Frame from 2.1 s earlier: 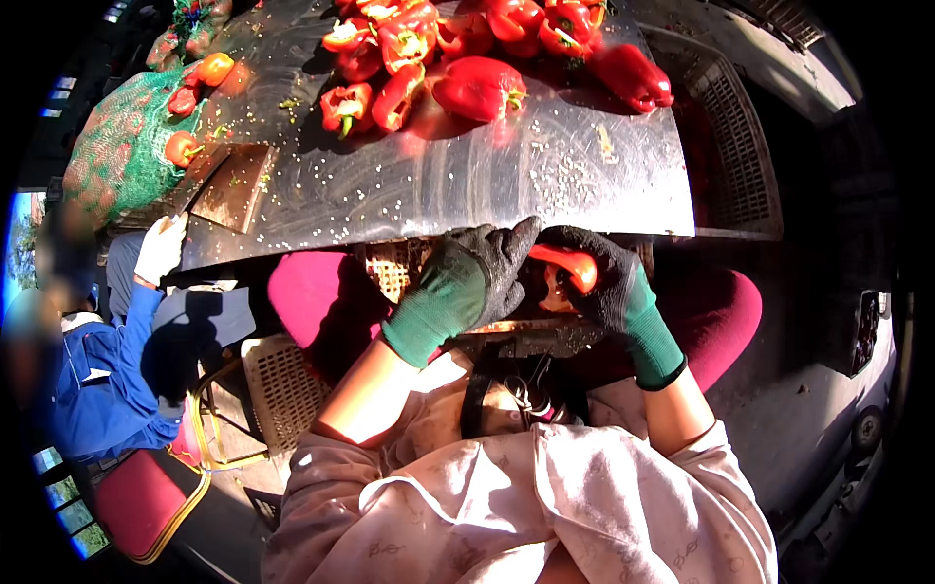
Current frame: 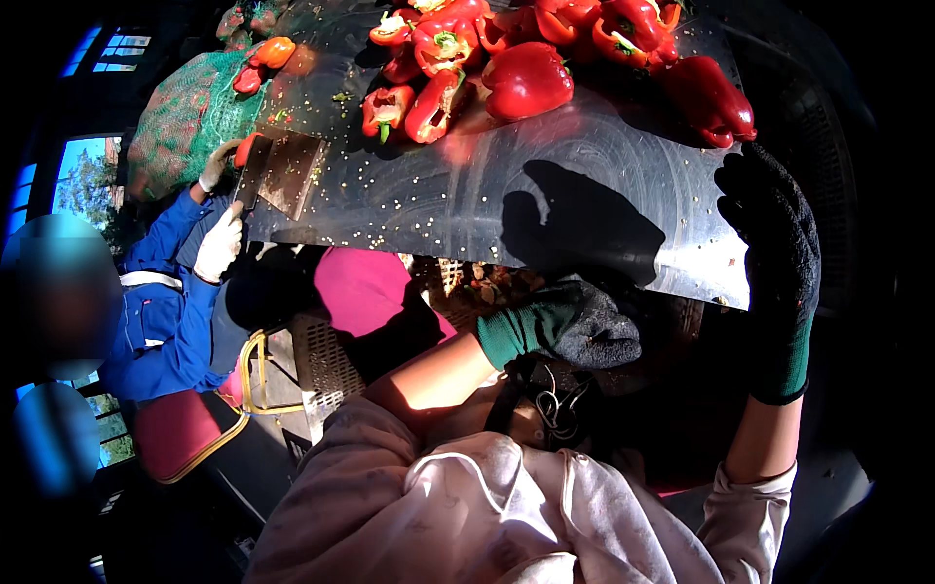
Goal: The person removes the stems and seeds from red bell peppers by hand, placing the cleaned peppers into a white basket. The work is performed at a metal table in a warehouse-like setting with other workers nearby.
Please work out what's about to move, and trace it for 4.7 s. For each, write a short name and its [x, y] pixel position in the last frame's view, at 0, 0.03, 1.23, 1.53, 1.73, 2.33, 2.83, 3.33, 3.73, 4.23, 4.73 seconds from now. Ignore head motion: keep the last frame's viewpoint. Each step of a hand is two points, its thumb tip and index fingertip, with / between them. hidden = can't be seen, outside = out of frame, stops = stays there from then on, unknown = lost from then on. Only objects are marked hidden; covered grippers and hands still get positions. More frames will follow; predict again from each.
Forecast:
long red bell pepper half: [434, 105] [434, 105] [626, 197] [631, 208] [639, 217] [640, 252] [665, 202] [586, 211] [838, 175] hidden hidden
red bell pepper half with green stem: [386, 111] [386, 111] [386, 111] [386, 111] [386, 111] [386, 111] [386, 111] [386, 111] [386, 111] [405, 114] [623, 207]
left hand: [610, 339]/[622, 328] [598, 347]/[605, 338] [597, 230]/[589, 143] [614, 225]/[599, 146] [619, 243]/[596, 163] [561, 219]/[572, 169] [489, 305]/[493, 259] [477, 166]/[459, 124] [521, 135]/[484, 85] [418, 143]/[404, 121] [614, 266]/[604, 203]
right hand: [765, 189]/[741, 152] [765, 187]/[738, 150] [603, 237]/[633, 160] [606, 247]/[640, 163] [611, 252]/[644, 167] [650, 284]/[645, 208] [664, 233]/[697, 159] [614, 235]/[587, 188] [806, 233]/[812, 203] [657, 211]/[644, 178] [628, 184]/[590, 137]

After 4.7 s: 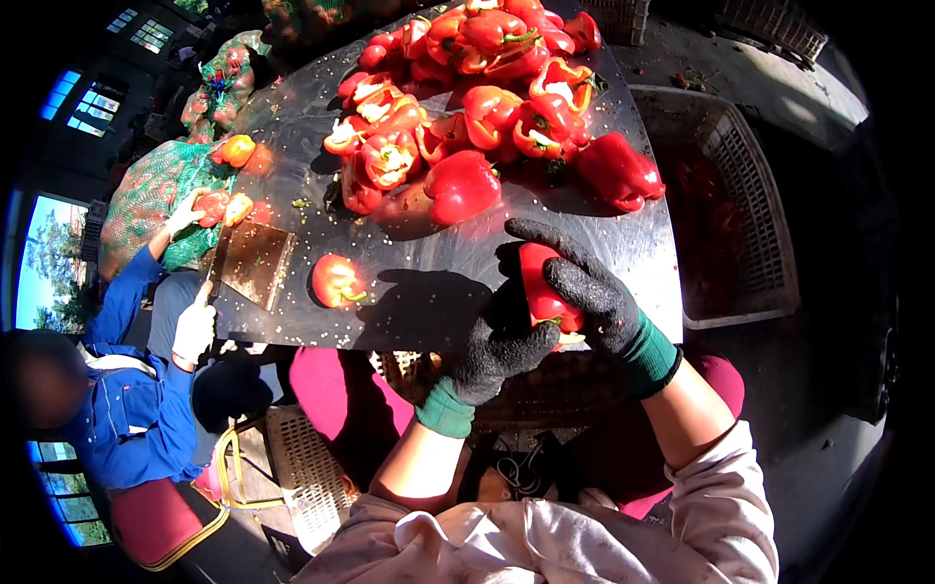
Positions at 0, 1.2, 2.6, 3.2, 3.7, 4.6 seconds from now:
red bell pepper half with green stem: [548, 288] [593, 317] hidden hidden hidden hidden
orange-red pepper half with long stem: [337, 280] [337, 280] [502, 327] [564, 301] [577, 329] [625, 259]
left hand: [549, 336]/[535, 285] [513, 380]/[524, 355] [486, 320]/[474, 300] [537, 309]/[509, 264] [545, 328]/[546, 303] [416, 283]/[412, 256]
right hand: [547, 270]/[515, 232] [582, 309]/[575, 255] [533, 317]/[507, 286] [565, 293]/[558, 274] [583, 316]/[566, 281] [633, 262]/[627, 230]

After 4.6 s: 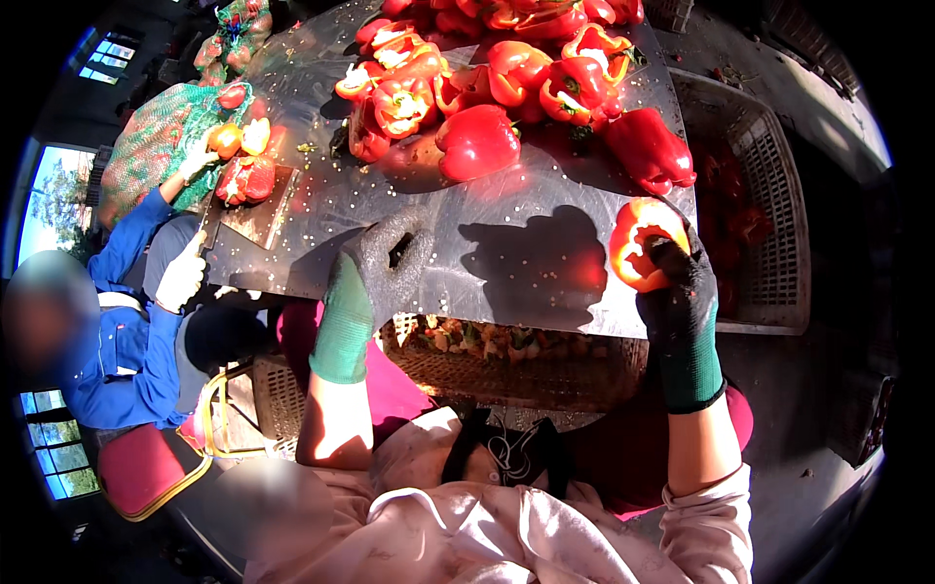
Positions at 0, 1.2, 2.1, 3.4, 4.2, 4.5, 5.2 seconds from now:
red bell pepper half with seedy core: [403, 104] [574, 262] [585, 248] [570, 277] [550, 330] [571, 306] [651, 215]
left hand: [418, 239]/[417, 211] [564, 296]/[547, 217] [531, 250]/[551, 201] [549, 296]/[535, 250] [503, 320]/[493, 285] [439, 314]/[430, 289] [361, 179]/[352, 163]
right hand: [652, 248]/[650, 214] [603, 282]/[561, 213] [568, 272]/[568, 229] [570, 303]/[558, 232] [561, 373]/[525, 290] [585, 344]/[562, 248] [652, 226]/[662, 175]

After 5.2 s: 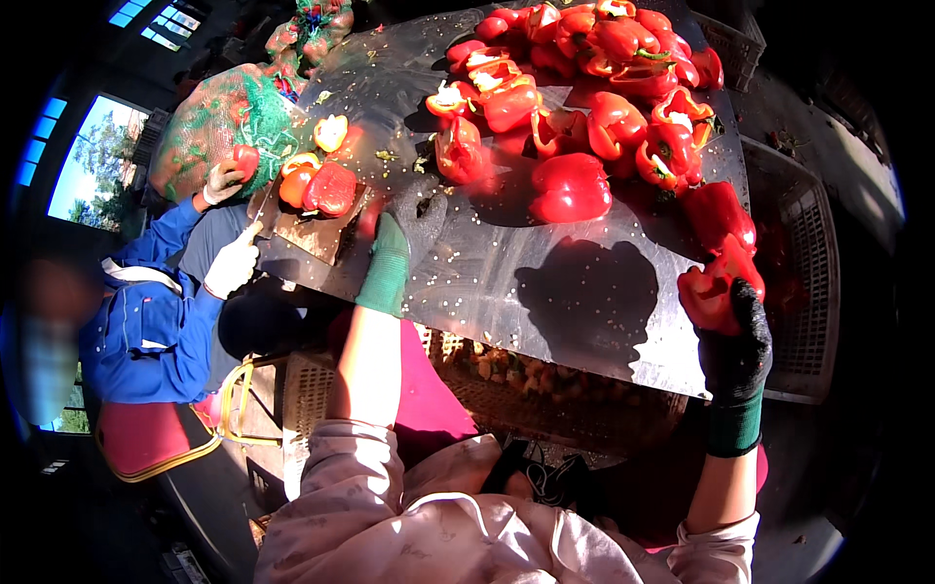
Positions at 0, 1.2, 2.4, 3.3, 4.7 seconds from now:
red bell pepper half with pale core: [460, 150] [591, 286] [635, 315] [628, 339] [643, 345]
left hand: [440, 200]/[431, 182] [571, 318]/[566, 284] [514, 435]/[508, 421] [604, 310]/[612, 286] [614, 341]/[606, 314]
right hand: [717, 297]/[728, 249] [597, 314]/[607, 254] [637, 331]/[654, 276] [592, 374]/[644, 287] [644, 352]/[643, 301]

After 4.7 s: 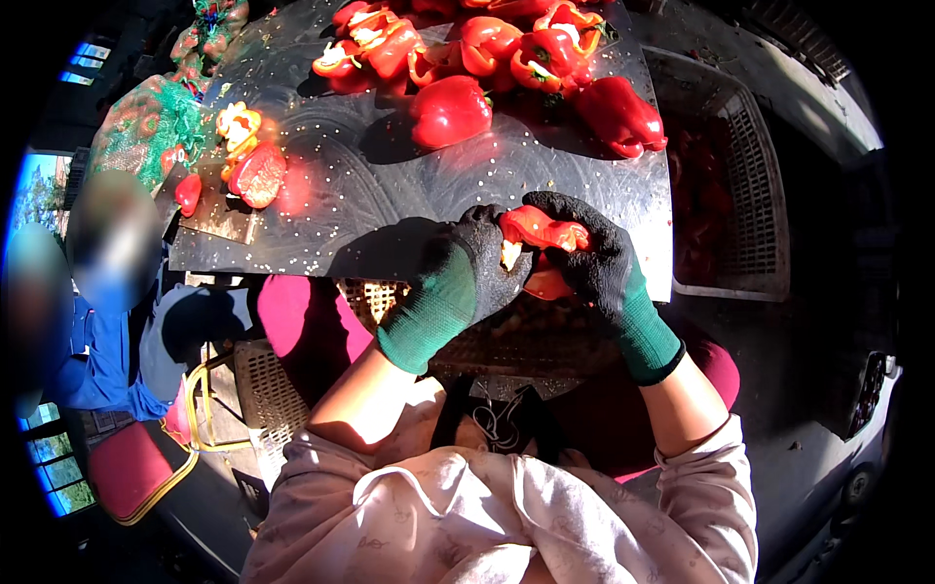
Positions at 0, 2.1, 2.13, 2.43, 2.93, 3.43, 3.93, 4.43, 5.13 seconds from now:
large whole red bell pepper: [619, 115] [602, 112] [602, 112] [589, 118] [518, 164] stops
lobed red bell pepper half: [545, 60] [545, 60] [545, 60] [545, 60] [547, 67] [520, 46] [522, 109] [663, 176] [559, 294]
green pepper stem scrap: hidden [546, 137] [549, 155] [491, 318] hidden hidden hidden hidden hidden
left hand: [522, 253]/[508, 227] [543, 131]/[544, 124] [544, 151]/[546, 142] [502, 331]/[512, 298] [549, 85]/[558, 37] [530, 41]/[500, 9] [547, 120]/[500, 66] [442, 212]/[418, 154] [525, 258]/[542, 245]
right hand: [553, 256]/[540, 204] [596, 146]/[620, 96] [598, 148]/[623, 98] [578, 159]/[600, 108] [608, 174]/[616, 141] [658, 141]/[643, 115] [547, 147]/[584, 88] [726, 180]/[652, 96] [548, 312]/[521, 250]

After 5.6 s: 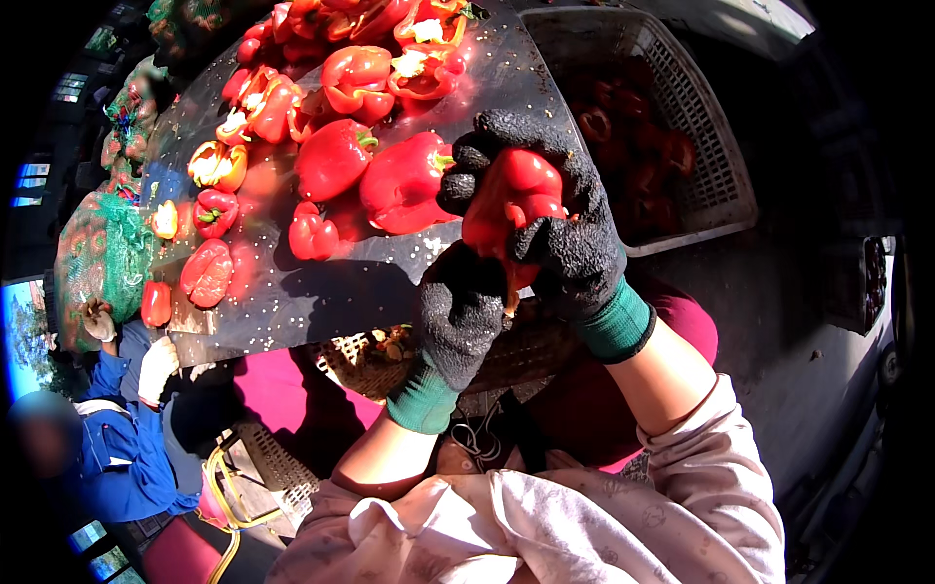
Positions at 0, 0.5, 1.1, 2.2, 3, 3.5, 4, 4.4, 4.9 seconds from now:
lobed red bell pepper half: [513, 209] [535, 276] [511, 193] hidden hidden hidden hidden hidden hidden
small red bell pepper half: [313, 234] [313, 234] [313, 234] [308, 225] [466, 229] [455, 229] [487, 210] [494, 224] [461, 278]
left hand: [480, 271]/[478, 250] [490, 318]/[478, 301] [481, 265]/[465, 243] [337, 230]/[307, 197] [410, 258]/[368, 214] [479, 247]/[440, 205] [478, 234]/[446, 197] [479, 255]/[441, 221] [417, 292]/[402, 252]
right hand: [526, 240]/[487, 122] [589, 175]/[549, 119] [477, 213]/[481, 162] [493, 178]/[465, 152] [462, 241]/[446, 193] [452, 248]/[429, 190] [469, 230]/[465, 173] [473, 263]/[439, 204] [473, 292]/[446, 247]

